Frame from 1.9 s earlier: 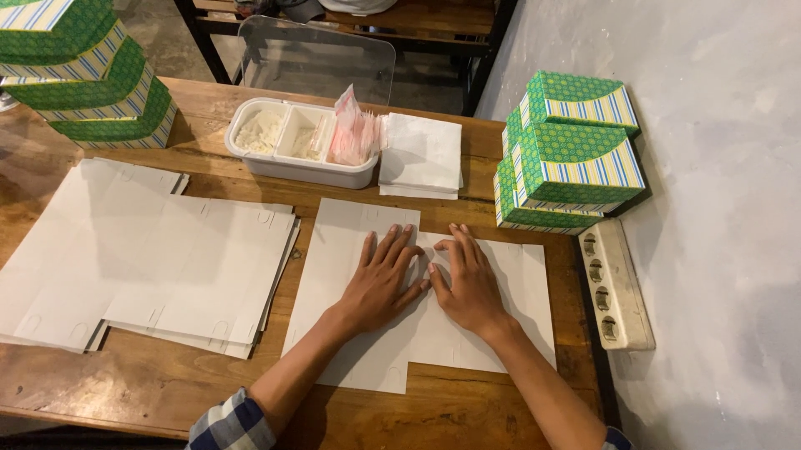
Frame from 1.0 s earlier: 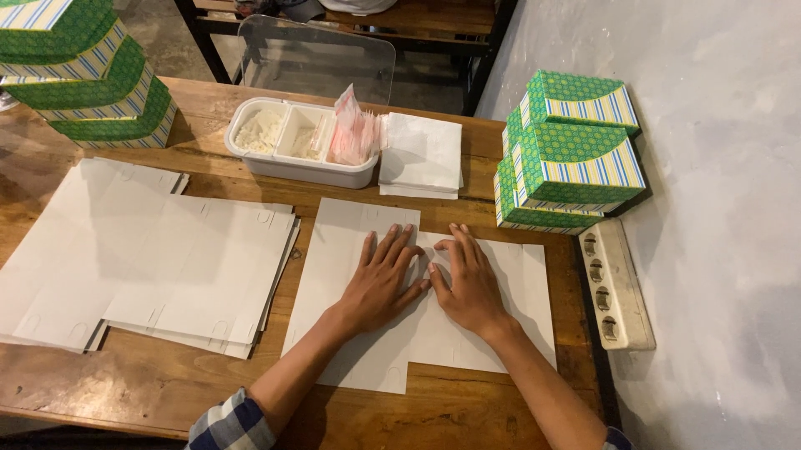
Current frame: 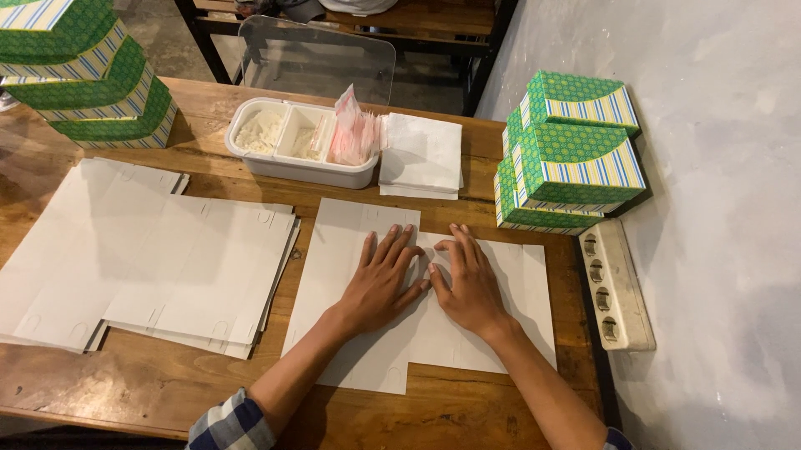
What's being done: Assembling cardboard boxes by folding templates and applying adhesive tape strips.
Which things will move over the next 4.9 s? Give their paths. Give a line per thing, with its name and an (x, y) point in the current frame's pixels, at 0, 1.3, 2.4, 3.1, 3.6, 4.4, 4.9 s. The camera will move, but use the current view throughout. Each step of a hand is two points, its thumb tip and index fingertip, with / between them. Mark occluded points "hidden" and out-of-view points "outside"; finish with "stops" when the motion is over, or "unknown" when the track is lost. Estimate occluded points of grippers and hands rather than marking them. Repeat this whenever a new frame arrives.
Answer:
green patterned cardboard box template with white back: (413, 297) (413, 297) (429, 303) (406, 306) stops
left hand: (428, 282)/(423, 256) (428, 283)/(423, 257) (483, 391)/(507, 338) (495, 366)/(503, 308) (505, 367)/(513, 302) stops
right hand: (432, 266)/(436, 251) (430, 267)/(435, 251) (550, 352)/(551, 322) (501, 369)/(503, 332) (519, 367)/(505, 337) (517, 347)/(529, 348) (517, 318)/(527, 315)

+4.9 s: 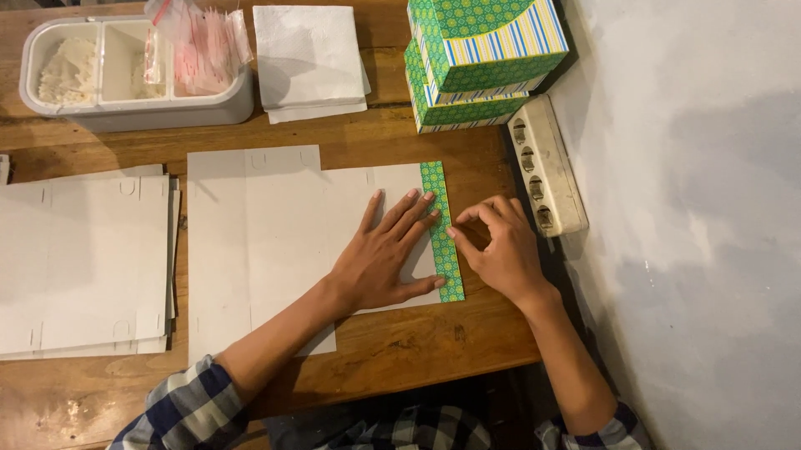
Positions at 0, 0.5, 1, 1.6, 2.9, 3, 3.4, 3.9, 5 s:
right hand: (452, 231)/(462, 225) (446, 190)/(453, 188) (444, 197)/(453, 191) (453, 262)/(461, 248) (445, 185)/(456, 183) (444, 181)/(455, 178) (448, 208)/(456, 192) (455, 257)/(462, 236) (450, 227)/(458, 204)

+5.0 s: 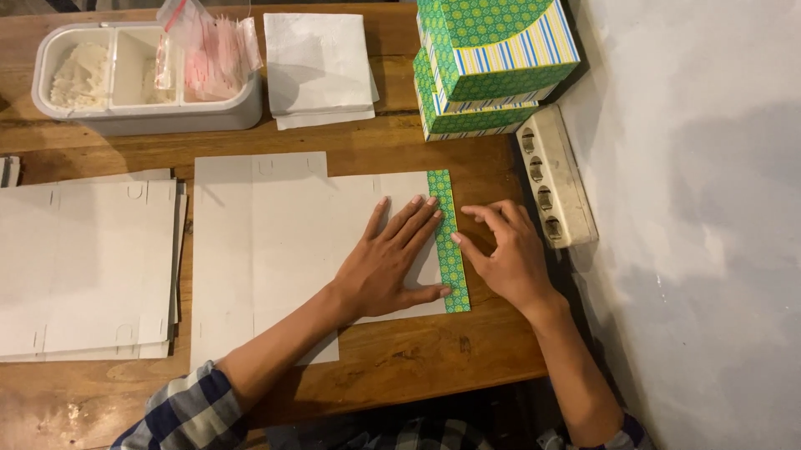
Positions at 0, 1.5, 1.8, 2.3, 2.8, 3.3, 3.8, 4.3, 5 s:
green patterned cardboard box template with white back: (330, 251) (354, 270) (338, 266) (360, 265) (360, 260) stops
left hand: (449, 294)/(441, 215) (112, 267)/(136, 247) (189, 135)/(157, 87) (453, 306)/(454, 254) (463, 294)/(479, 237) (476, 302)/(467, 239) (480, 296)/(461, 240) stops
right hand: (456, 237)/(465, 213) (541, 255)/(548, 248) (508, 247)/(507, 231) (491, 242)/(499, 233) (485, 265)/(473, 244) (481, 293)/(480, 257) (482, 267)/(494, 265) (474, 213)/(486, 211) (481, 253)/(494, 248)

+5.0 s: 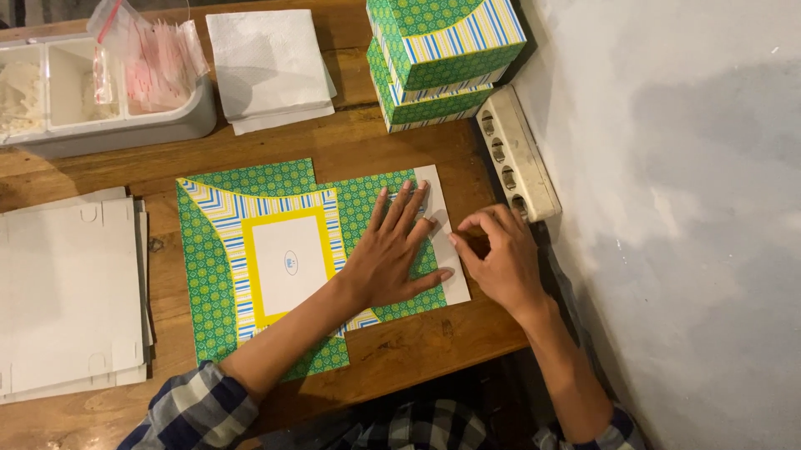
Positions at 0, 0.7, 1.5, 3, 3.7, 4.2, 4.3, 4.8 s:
green patterned cardboard box template with white back: (332, 257) (331, 256) (331, 256) (330, 269) (318, 319) (249, 387) (193, 319) (313, 233)
left hand: (455, 277)/(431, 225) (455, 278)/(432, 227) (455, 276)/(431, 225) (395, 226)/(390, 189) outside/(255, 429) outside outside (398, 51)/(409, 51)
right hand: (453, 237)/(464, 231) (459, 257)/(468, 248) (442, 186)/(450, 178) (485, 219)/(459, 230) (455, 286)/(439, 250) (436, 311)/(452, 276) (416, 322)/(425, 320) (333, 398)/(334, 378)

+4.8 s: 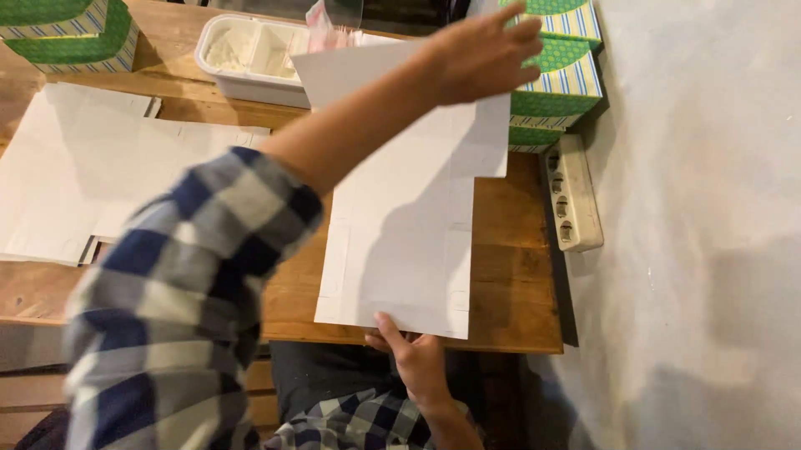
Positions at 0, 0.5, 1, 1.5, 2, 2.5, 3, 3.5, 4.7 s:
green patterned cardboard box template with white back: (407, 181) (402, 206) (386, 206) stops
left hand: (509, 70)/(516, 72) (472, 234)/(483, 208) (408, 309)/(404, 263) (417, 327)/(417, 307) (413, 324)/(409, 310) (411, 321)/(407, 314) (412, 321)/(410, 310) (412, 320)/(407, 312) (358, 348)/(340, 319)
right hand: (377, 319)/(379, 310) (376, 318)/(377, 310) (423, 333)/(422, 311) (440, 329)/(431, 322) (425, 322)/(428, 290) (425, 310)/(428, 286) (424, 318)/(427, 285) (423, 308)/(424, 284) (420, 330)/(379, 295)

